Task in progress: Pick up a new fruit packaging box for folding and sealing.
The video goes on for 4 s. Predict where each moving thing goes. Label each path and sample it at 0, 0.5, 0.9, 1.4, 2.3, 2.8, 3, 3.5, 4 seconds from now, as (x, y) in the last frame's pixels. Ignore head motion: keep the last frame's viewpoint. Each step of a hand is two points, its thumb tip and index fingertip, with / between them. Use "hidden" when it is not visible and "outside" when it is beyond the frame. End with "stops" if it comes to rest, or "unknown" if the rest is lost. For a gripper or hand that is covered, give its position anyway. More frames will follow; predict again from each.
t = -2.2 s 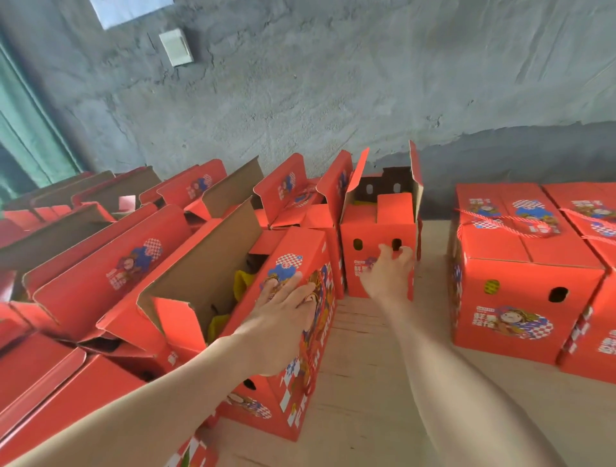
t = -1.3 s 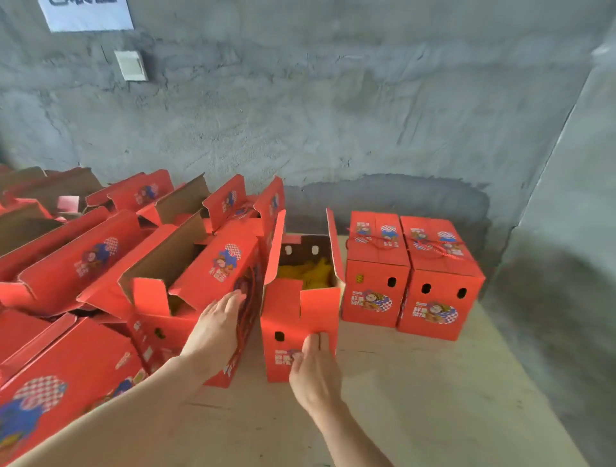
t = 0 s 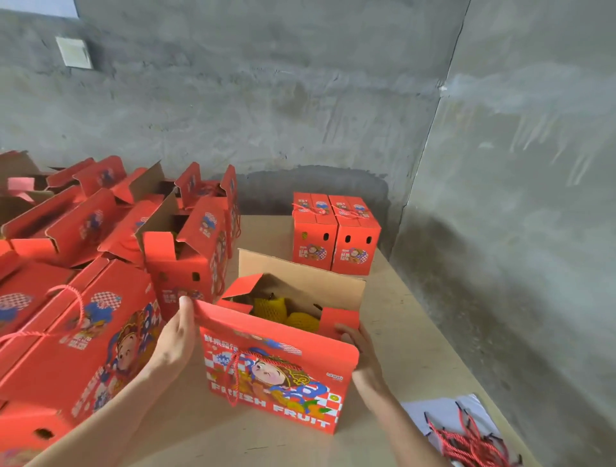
red fruit gift box: (281, 349) (274, 364) (274, 367) (271, 372) (270, 371) (271, 371) (271, 373) stops
left hand: (185, 294)/(205, 310) (187, 310)/(205, 309) (187, 309)/(210, 329) (200, 326)/(212, 324) (214, 323)/(213, 335) (211, 331)/(203, 318) (209, 334)/(219, 331) (208, 339)/(178, 297) (237, 337)/(227, 313)
right hand: (344, 336)/(334, 330) (346, 316)/(333, 326) (352, 327)/(337, 340) (336, 324)/(329, 329) (331, 322)/(330, 336) (328, 321)/(333, 325) (325, 323)/(327, 326) (318, 327)/(347, 276) (306, 324)/(303, 311)

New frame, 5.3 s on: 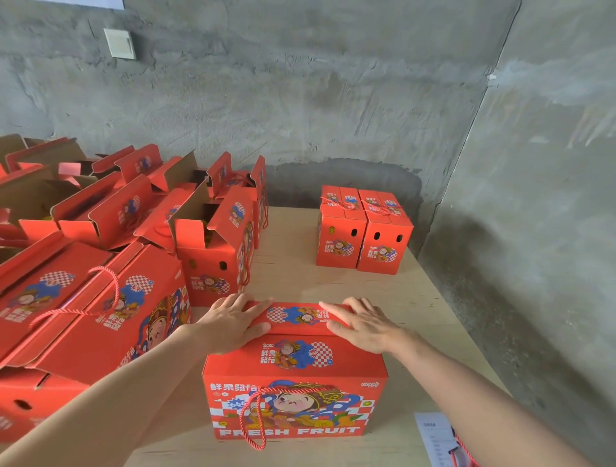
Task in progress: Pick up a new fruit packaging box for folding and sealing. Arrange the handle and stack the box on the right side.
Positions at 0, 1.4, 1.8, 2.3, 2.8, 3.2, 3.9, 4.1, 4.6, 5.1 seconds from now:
red fruit gift box: (295, 369) (299, 379) (303, 380) (303, 395) (297, 355) (290, 348) (284, 316) (290, 287) (295, 245) (301, 225)
left hand: (267, 321)/(272, 295) (260, 322)/(234, 330) (266, 316)/(270, 325) (268, 292)/(266, 313) (264, 338)/(253, 301) (258, 342)/(257, 311) (246, 355)/(254, 334) (254, 324)/(262, 283) (237, 243)/(247, 220) (229, 239)/(228, 230)
right hand: (327, 323)/(321, 300) (324, 370)/(349, 362) (332, 352)/(331, 340) (290, 286)/(284, 297) (285, 234)/(288, 239) (287, 307)/(296, 305) (281, 332)/(264, 301) (299, 322)/(274, 273) (286, 258)/(282, 233) (295, 225)/(291, 208)

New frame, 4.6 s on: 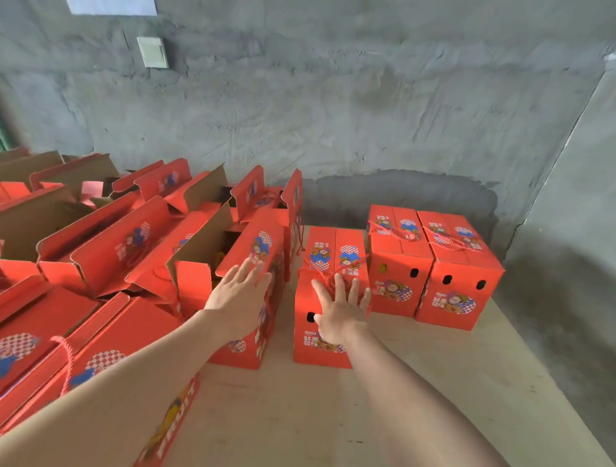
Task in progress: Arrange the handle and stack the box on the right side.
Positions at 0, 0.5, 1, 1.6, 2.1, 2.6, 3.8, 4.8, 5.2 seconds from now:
red fruit gift box: (333, 292) (342, 258) stops
red fruit gift box: (236, 289) (236, 289) (236, 289) (239, 288) (240, 312) (276, 418) outside outside outside
left hand: (255, 294)/(270, 261) (248, 281)/(249, 267) (245, 283)/(251, 263) (198, 272)/(215, 253) (162, 310)/(186, 273) (168, 351)/(174, 315) (192, 376)/(212, 384) (189, 388)/(214, 397) (178, 386)/(216, 397)
right hand: (320, 310)/(316, 275) (334, 259)/(329, 237) (321, 288)/(324, 256) (255, 323)/(234, 275) (270, 343)/(250, 298) (345, 450)/(315, 389) outside/(462, 431) (440, 437)/outside (438, 439)/(403, 462)

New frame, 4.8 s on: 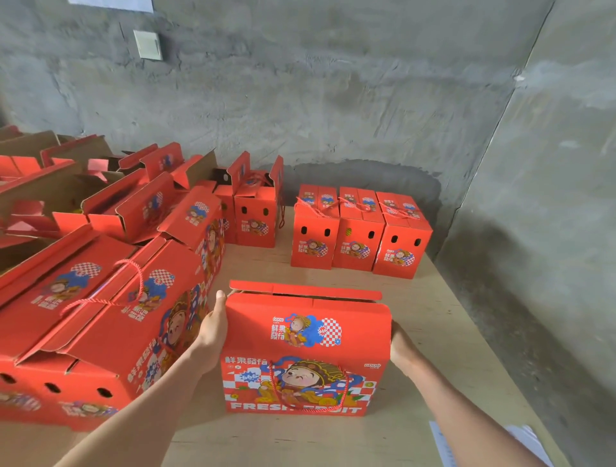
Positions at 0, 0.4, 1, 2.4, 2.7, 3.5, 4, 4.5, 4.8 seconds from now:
red fruit gift box: (305, 349) (304, 351) (305, 364) (303, 398) stops
left hand: (221, 289)/(233, 304) (216, 285)/(234, 303) (213, 298)/(232, 321) (233, 338)/(235, 341) (228, 348)/(213, 307) (269, 347)/(260, 304) (268, 346)/(270, 308) (306, 354)/(280, 316) (306, 354)/(287, 312)
right hand: (379, 317)/(368, 329) (376, 314)/(355, 327) (379, 326)/(360, 338) (369, 352)/(371, 350) (379, 358)/(390, 338) (355, 353)/(342, 325) (357, 350)/(343, 326) (357, 351)/(343, 326) (340, 351)/(341, 326)

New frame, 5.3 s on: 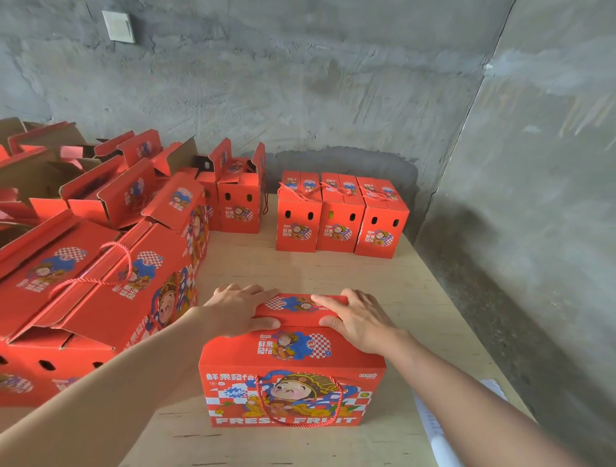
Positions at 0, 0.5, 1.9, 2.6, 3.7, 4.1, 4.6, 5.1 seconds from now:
red fruit gift box: (292, 359) (292, 359) (299, 356) (295, 349) (300, 363) (300, 340) (305, 312) (301, 317)
left hand: (281, 322)/(281, 287) (273, 324)/(275, 289) (283, 321)/(296, 295) (300, 320)/(309, 296) (273, 248)/(289, 233) (274, 322)/(255, 297) (278, 298)/(264, 270) (280, 321)/(284, 302)
right hand: (320, 315)/(313, 293) (321, 318)/(313, 295) (338, 352)/(340, 322) (298, 375)/(307, 346) (278, 281)/(265, 278) (282, 212)/(285, 220) (297, 207)/(296, 217) (281, 334)/(281, 292)

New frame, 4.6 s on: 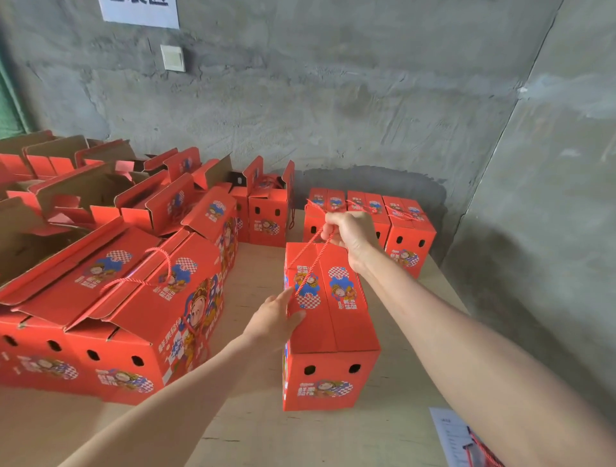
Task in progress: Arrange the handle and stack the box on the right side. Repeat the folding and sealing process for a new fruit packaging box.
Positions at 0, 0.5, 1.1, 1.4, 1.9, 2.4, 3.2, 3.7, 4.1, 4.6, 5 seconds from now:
red fruit gift box: (327, 325) (322, 331) (391, 320) (417, 301) (424, 276) stops
red fruit gift box: (156, 313) (156, 313) (156, 313) (156, 313) (156, 313) (156, 313) (176, 324) (177, 325) (246, 347) (306, 367) (310, 367)
left hand: (301, 309)/(290, 282) (303, 332)/(307, 314) (383, 321)/(385, 309) (400, 294)/(403, 284) (357, 289)/(357, 295) (303, 295)/(306, 298) (106, 312)/(128, 295) (114, 301)/(125, 305) (169, 295)/(170, 278) (264, 317)/(257, 295) (258, 316)/(256, 302)
right hand: (324, 223)/(323, 232) (303, 346)/(305, 304) (366, 362)/(384, 318) (397, 313)/(402, 284) (402, 279)/(411, 260) (328, 300)/(323, 274) (126, 336)/(168, 296) (157, 355)/(173, 299) (293, 349)/(277, 310) (386, 296)/(380, 298) (311, 302)/(312, 303)

